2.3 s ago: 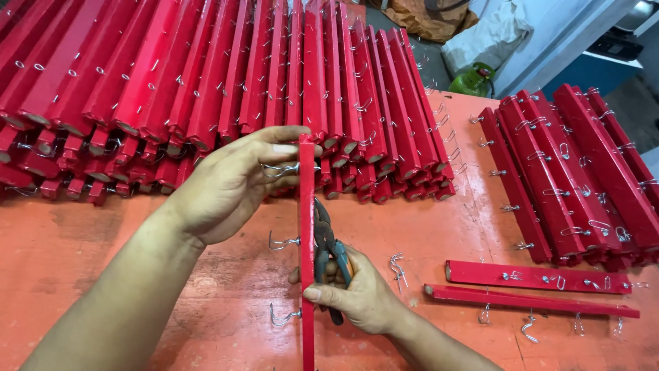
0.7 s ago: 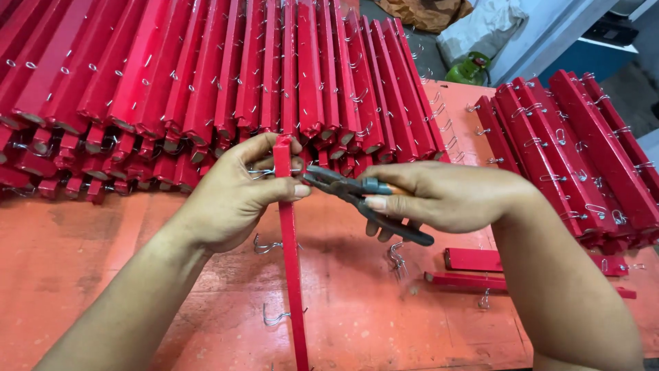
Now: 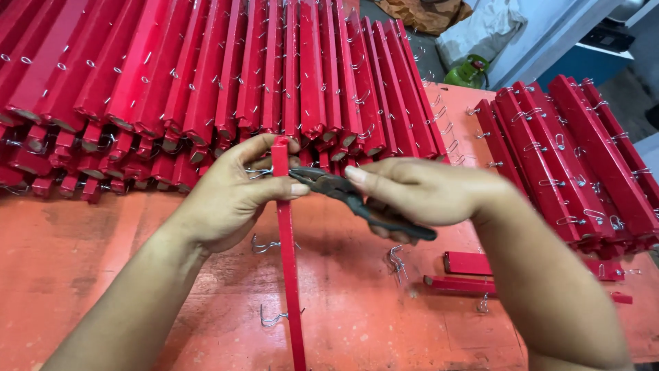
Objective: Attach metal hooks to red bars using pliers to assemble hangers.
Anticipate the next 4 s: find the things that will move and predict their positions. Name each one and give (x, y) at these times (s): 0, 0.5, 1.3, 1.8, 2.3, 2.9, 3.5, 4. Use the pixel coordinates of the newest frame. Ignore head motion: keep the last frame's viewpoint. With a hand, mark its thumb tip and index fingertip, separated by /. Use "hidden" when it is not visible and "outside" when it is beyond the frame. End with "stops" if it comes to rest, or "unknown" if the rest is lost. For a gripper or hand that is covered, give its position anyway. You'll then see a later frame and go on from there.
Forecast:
red bar with metal hooks: (288, 258) (286, 256) (295, 246) (301, 235) (300, 223) (335, 215) (321, 217) (311, 244)
pliers with blue-orange handles: (355, 198) (313, 230) (314, 248) (317, 251) (320, 252) (352, 272) stops
left hand: (303, 188)/(296, 151) (296, 179)/(293, 147) (293, 172)/(298, 168) (300, 151)/(307, 147) (290, 122)/(306, 122) (292, 114)/(314, 116) (317, 184)/(322, 176) (327, 208)/(313, 205)
right hand: (350, 175)/(374, 216) (322, 202)/(317, 245) (312, 267)/(316, 233) (313, 269)/(317, 235) (311, 267)/(314, 240) (337, 256)/(321, 246) (337, 252)/(305, 282) (360, 211)/(344, 220)

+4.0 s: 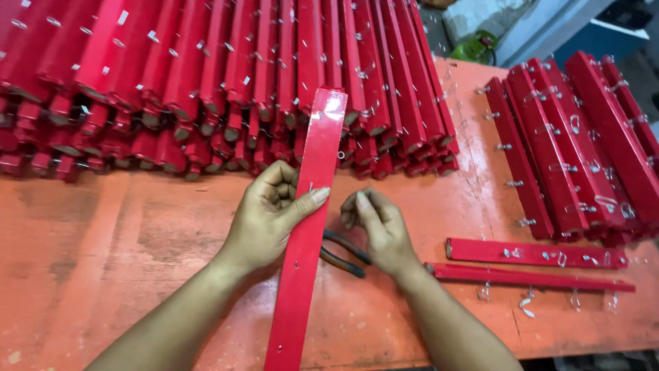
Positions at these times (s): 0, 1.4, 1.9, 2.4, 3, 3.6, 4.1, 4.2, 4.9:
red bar with metal hooks: (306, 232) (328, 263) (327, 261) (315, 261) (323, 261) (329, 263) (327, 260) (326, 260) (305, 237)
left hand: (324, 193)/(309, 189) (350, 226)/(335, 222) (348, 228)/(331, 223) (359, 221)/(345, 225) (346, 226)/(331, 224) (348, 229)/(330, 228) (344, 225)/(327, 224) (347, 226)/(328, 224) (324, 198)/(297, 207)
right hand: (360, 196)/(343, 205) (370, 196)/(364, 193) (369, 193)/(359, 205) (362, 197)/(363, 190) (369, 196)/(365, 201) (365, 196)/(357, 205) (366, 192)/(359, 206) (368, 193)/(360, 206) (319, 271)/(307, 266)

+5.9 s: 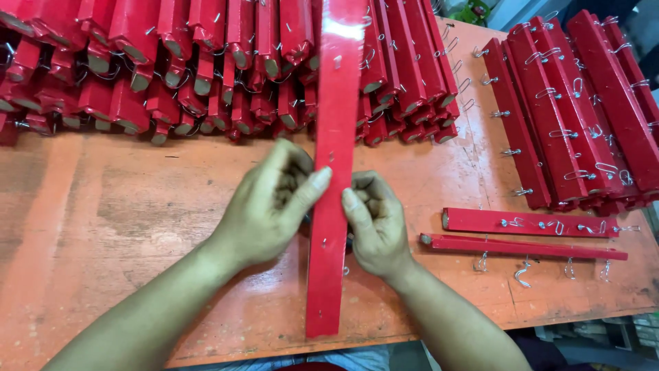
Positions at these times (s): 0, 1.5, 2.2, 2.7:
red bar with metal hooks: (337, 124) (289, 113) (279, 103) (283, 104)
left hand: (325, 178)/(311, 180) (279, 145)/(285, 163) (275, 136)/(280, 148) (278, 139)/(282, 152)
right hand: (346, 194)/(339, 189) (318, 237)/(313, 230) (316, 209)/(310, 221) (317, 207)/(312, 228)

